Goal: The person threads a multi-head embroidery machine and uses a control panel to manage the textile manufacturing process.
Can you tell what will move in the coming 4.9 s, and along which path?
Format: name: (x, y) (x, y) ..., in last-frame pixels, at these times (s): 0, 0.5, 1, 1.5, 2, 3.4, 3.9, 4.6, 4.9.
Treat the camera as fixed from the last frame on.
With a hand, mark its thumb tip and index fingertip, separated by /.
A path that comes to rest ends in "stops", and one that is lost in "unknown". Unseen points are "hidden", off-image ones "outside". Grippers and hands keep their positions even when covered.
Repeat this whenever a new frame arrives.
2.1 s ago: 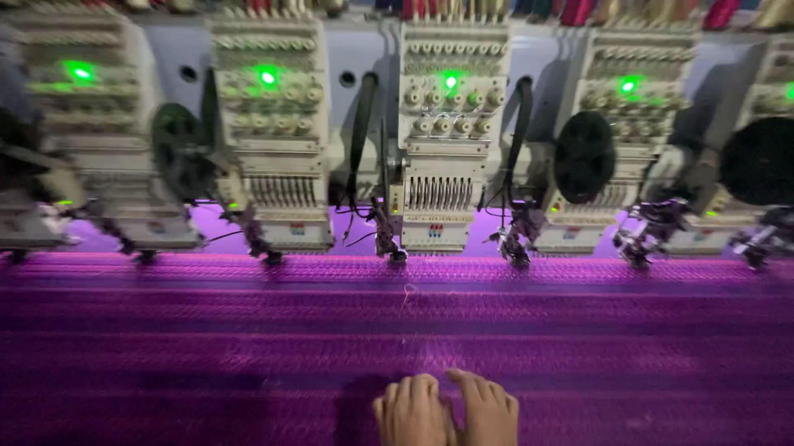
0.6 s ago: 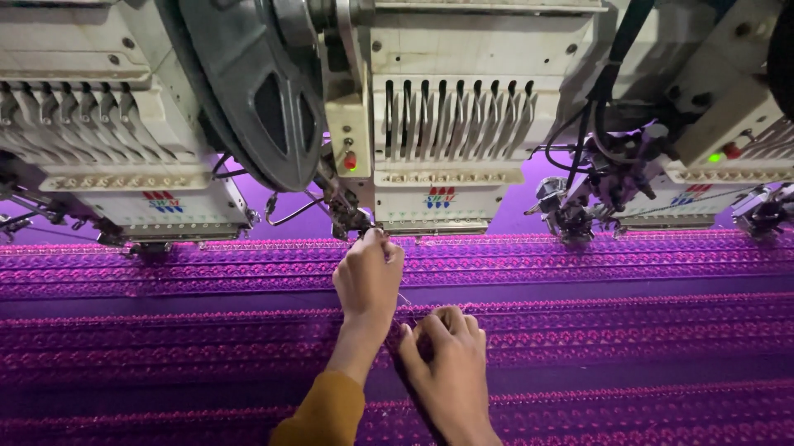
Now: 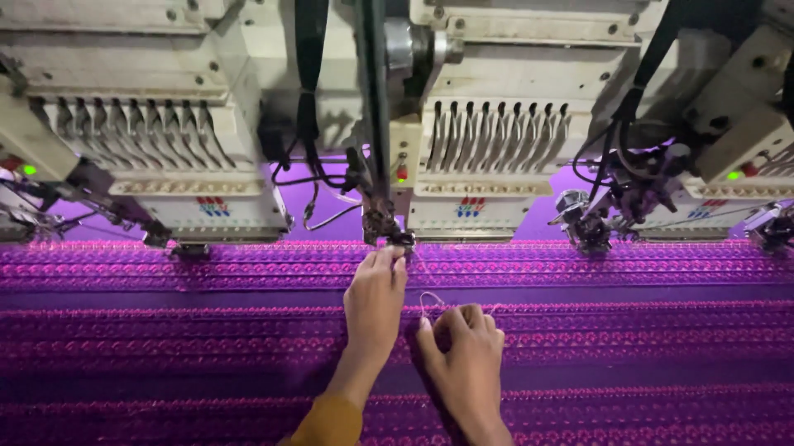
thin pale embroidery thread: hidden hidden hidden hidden hidden (414, 247) (418, 254) (312, 289) (312, 289)
left hand: (399, 263)/(400, 254) (413, 242)/(413, 244) (413, 246)/(412, 247) (338, 304)/(333, 322) (327, 291)/(330, 282) (407, 251)/(413, 240) (410, 253)/(414, 236) (390, 272)/(399, 274) (456, 316)/(455, 307)
right hand: (421, 323)/(437, 340) (421, 327)/(439, 339) (427, 322)/(442, 337) (361, 356)/(376, 325) (319, 343)/(314, 326) (422, 247)/(422, 243) (428, 255)/(428, 251) (464, 270)/(470, 257) (559, 314)/(555, 309)

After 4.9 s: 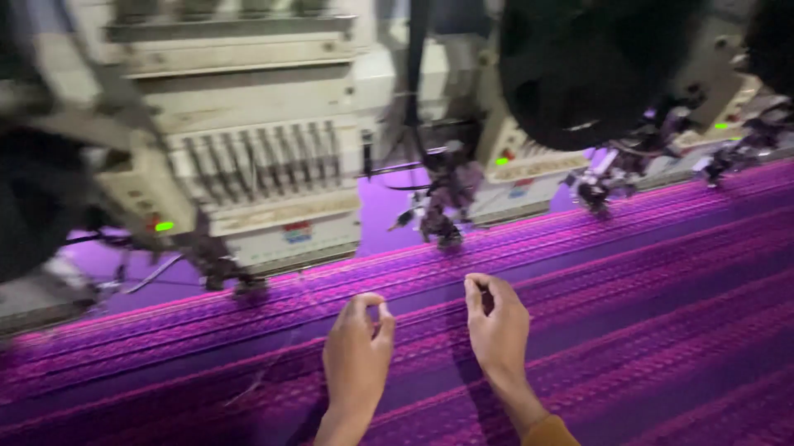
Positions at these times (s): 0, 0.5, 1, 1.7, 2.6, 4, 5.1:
left hand: (383, 311)/(382, 304) (397, 264)/(400, 261) (403, 261)/(401, 259) (424, 241)/(427, 255) (469, 263)/(470, 278) (464, 264)/(468, 279) (464, 267)/(463, 286)
right hand: (472, 284)/(468, 280) (426, 272)/(425, 267) (428, 273)/(425, 270) (456, 290)/(448, 291) (497, 237)/(501, 226) (520, 213)/(517, 208) (538, 240)/(532, 241)

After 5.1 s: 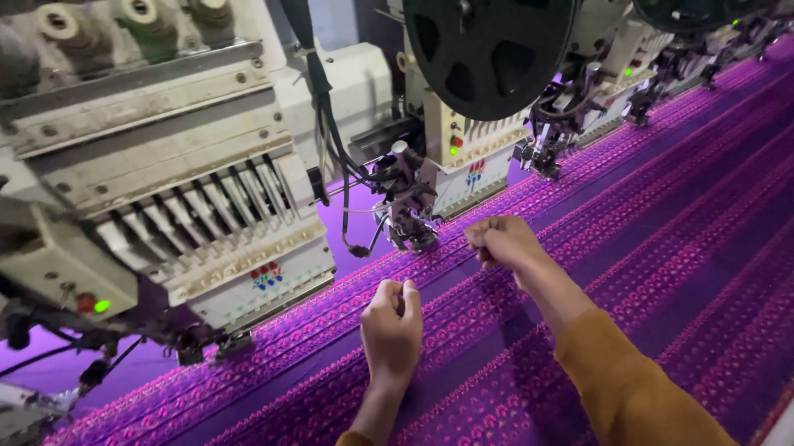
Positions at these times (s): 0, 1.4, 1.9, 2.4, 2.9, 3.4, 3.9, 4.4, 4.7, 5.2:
thin pale embroidery thread: hidden (381, 316) (374, 298) (372, 297) (387, 290) (399, 322) (383, 305) (408, 333) hidden hidden
left hand: (409, 285)/(413, 305) (374, 382)/(378, 383) (375, 356)/(382, 365) (382, 331)/(385, 338) (375, 285)/(377, 293) (397, 336)/(407, 323) (412, 365)/(418, 369) (428, 356)/(435, 346) (356, 409)/(363, 425) (328, 382)/(335, 385)
right hand: (474, 237)/(469, 239) (416, 313)/(411, 322) (384, 268)/(387, 272) (386, 272)/(386, 274) (399, 299)/(390, 295) (419, 350)/(412, 357) (386, 260)/(371, 265) (417, 302)/(405, 296) (399, 425)/(391, 429) (342, 293)/(342, 294)

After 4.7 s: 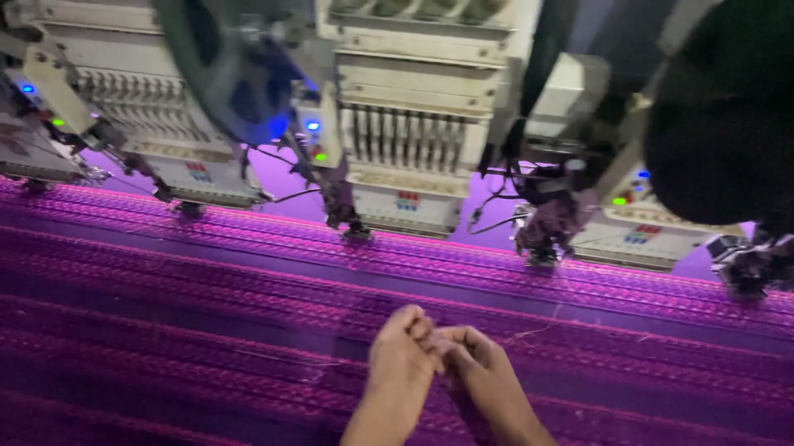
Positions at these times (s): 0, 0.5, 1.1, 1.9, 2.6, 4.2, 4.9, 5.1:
left hand: (419, 311)/(417, 323) (414, 277)/(417, 284) (418, 274)/(421, 282) (461, 267)/(468, 273) (439, 280)/(441, 294) (490, 408)/(502, 429) unknown
right hand: (438, 345)/(431, 344) (462, 235)/(462, 235) (462, 236)/(466, 233) (470, 365)/(442, 349) (452, 219)/(457, 228) outside unknown

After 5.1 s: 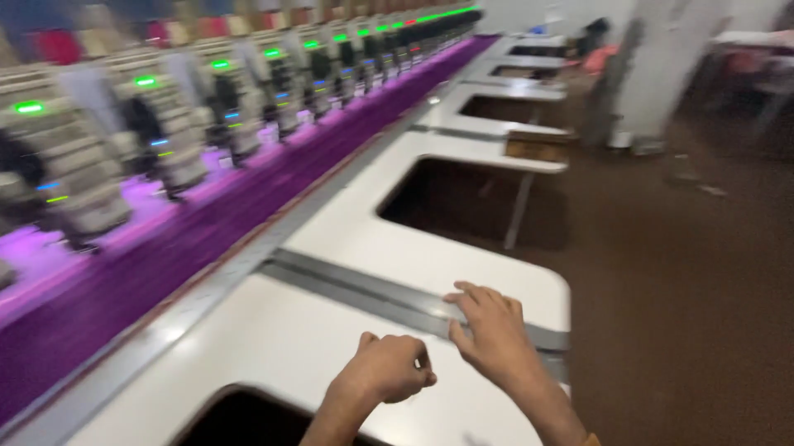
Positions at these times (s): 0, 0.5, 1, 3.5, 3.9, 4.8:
left hand: (425, 367)/(422, 374) (564, 325)/(566, 292) (626, 252)/(613, 220) (427, 180)/(414, 187) (349, 229)/(341, 232) (180, 235)/(155, 235)
right hand: (454, 323)/(443, 302) (621, 291)/(615, 270) (646, 266)/(658, 239) unknown

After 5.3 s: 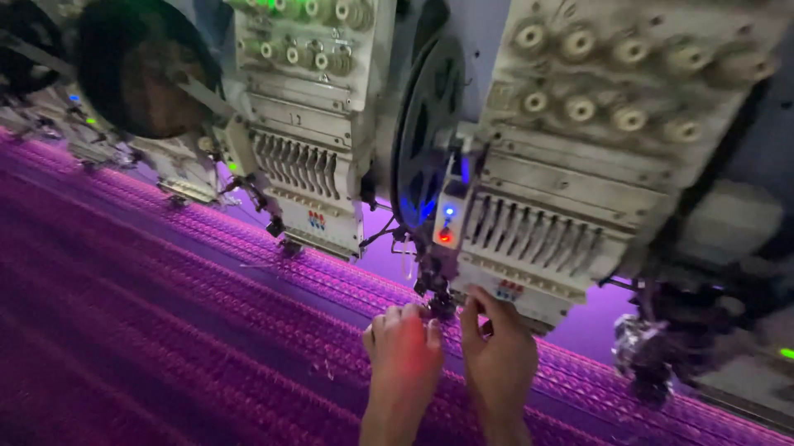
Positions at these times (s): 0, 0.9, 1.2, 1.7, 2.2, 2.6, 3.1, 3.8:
thin pale embroidery thread: hidden (443, 315) (437, 308) (449, 312) (449, 309) (446, 301) stops
left hand: (435, 324)/(422, 321) (423, 303)/(431, 292) (427, 298)/(436, 292) (442, 314)/(453, 311) (444, 305)/(444, 310) (441, 308)/(439, 322) (442, 300)/(440, 312) (444, 299)/(448, 319)
right hand: (470, 305)/(468, 289) (455, 307)/(462, 292) (449, 274)/(455, 269) (435, 385)/(460, 320) (457, 322)/(448, 320) (458, 306)/(456, 298) (467, 303)/(465, 294) (462, 308)/(458, 300)

